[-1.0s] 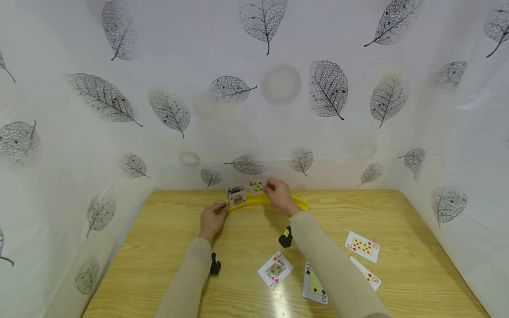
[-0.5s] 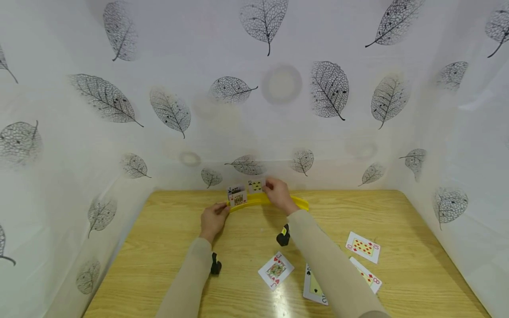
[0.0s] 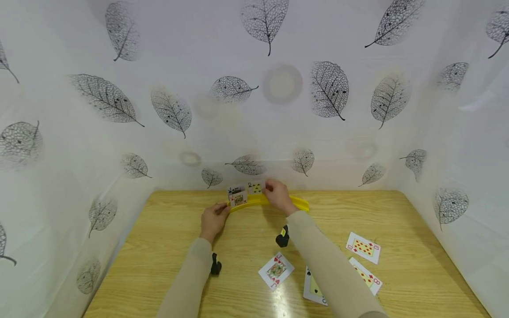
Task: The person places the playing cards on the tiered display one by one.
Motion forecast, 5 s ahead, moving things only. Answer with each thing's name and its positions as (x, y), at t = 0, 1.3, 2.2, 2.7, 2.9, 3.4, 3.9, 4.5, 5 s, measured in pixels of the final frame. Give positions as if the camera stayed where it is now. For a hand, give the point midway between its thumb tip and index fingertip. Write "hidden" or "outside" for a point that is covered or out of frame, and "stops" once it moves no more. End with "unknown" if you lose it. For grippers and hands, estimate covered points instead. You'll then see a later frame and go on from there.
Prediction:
right hand: (264, 192) (265, 193) (270, 192) (270, 212) (270, 223) (273, 251) (279, 264) (280, 265) (283, 267)

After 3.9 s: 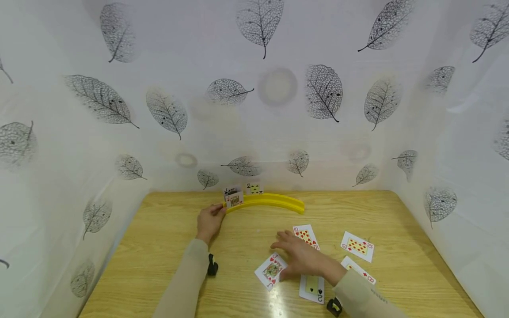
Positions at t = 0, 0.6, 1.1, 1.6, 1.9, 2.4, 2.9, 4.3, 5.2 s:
jack of hearts card: (272, 271) (272, 270) (273, 268) (275, 260) (274, 253) (274, 237) (271, 225) (262, 200) (256, 196)
right hand: (275, 264) (276, 264) (279, 266) (279, 258) (275, 249) (274, 235) (274, 222) (268, 203) (261, 197)

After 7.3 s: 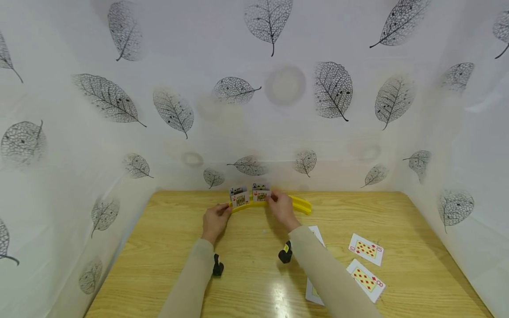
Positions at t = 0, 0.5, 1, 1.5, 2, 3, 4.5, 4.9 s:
right hand: (266, 198) (267, 197) (268, 197) (275, 195) (290, 198) (316, 231) (317, 237) (316, 236)

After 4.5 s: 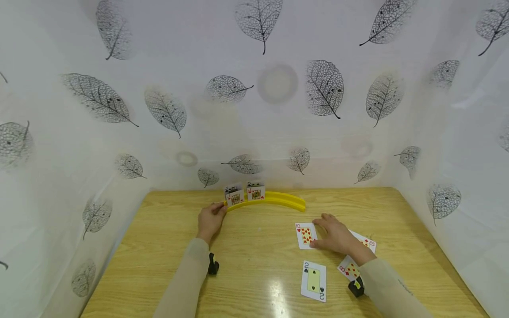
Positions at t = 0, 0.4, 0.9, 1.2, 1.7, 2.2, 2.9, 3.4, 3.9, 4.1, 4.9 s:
ten of hearts card: (307, 236) (307, 234) (305, 233) (305, 233) (300, 229) (295, 220) (290, 200) (286, 192) (281, 187) (280, 187) (276, 187)
right hand: (311, 233) (310, 233) (310, 231) (309, 229) (306, 221) (302, 217) (297, 198) (293, 192) (288, 188) (287, 187) (283, 188)

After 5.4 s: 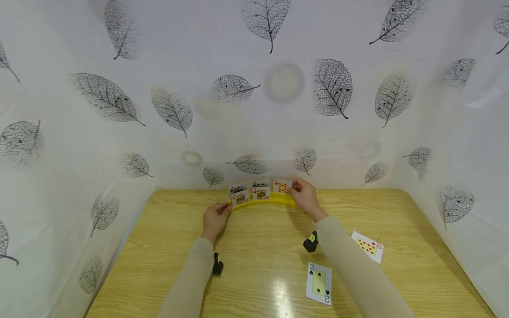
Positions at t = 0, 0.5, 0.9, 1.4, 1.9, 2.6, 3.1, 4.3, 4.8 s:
right hand: (289, 188) (288, 189) (290, 186) (296, 193) (297, 211) (307, 251) (314, 270) (320, 277) (321, 279)

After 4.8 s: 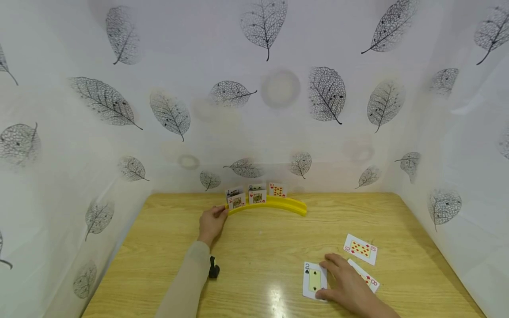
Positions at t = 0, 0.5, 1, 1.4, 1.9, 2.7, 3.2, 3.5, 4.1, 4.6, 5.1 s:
two of spades card: (315, 281) (314, 279) (309, 273) (305, 258) (303, 242) (294, 225) (292, 213) (289, 208) (286, 201) (282, 198) (280, 197)
right hand: (317, 281) (316, 276) (313, 263) (311, 256) (308, 241) (299, 225) (297, 214) (295, 207) (292, 202) (289, 199) (287, 198)

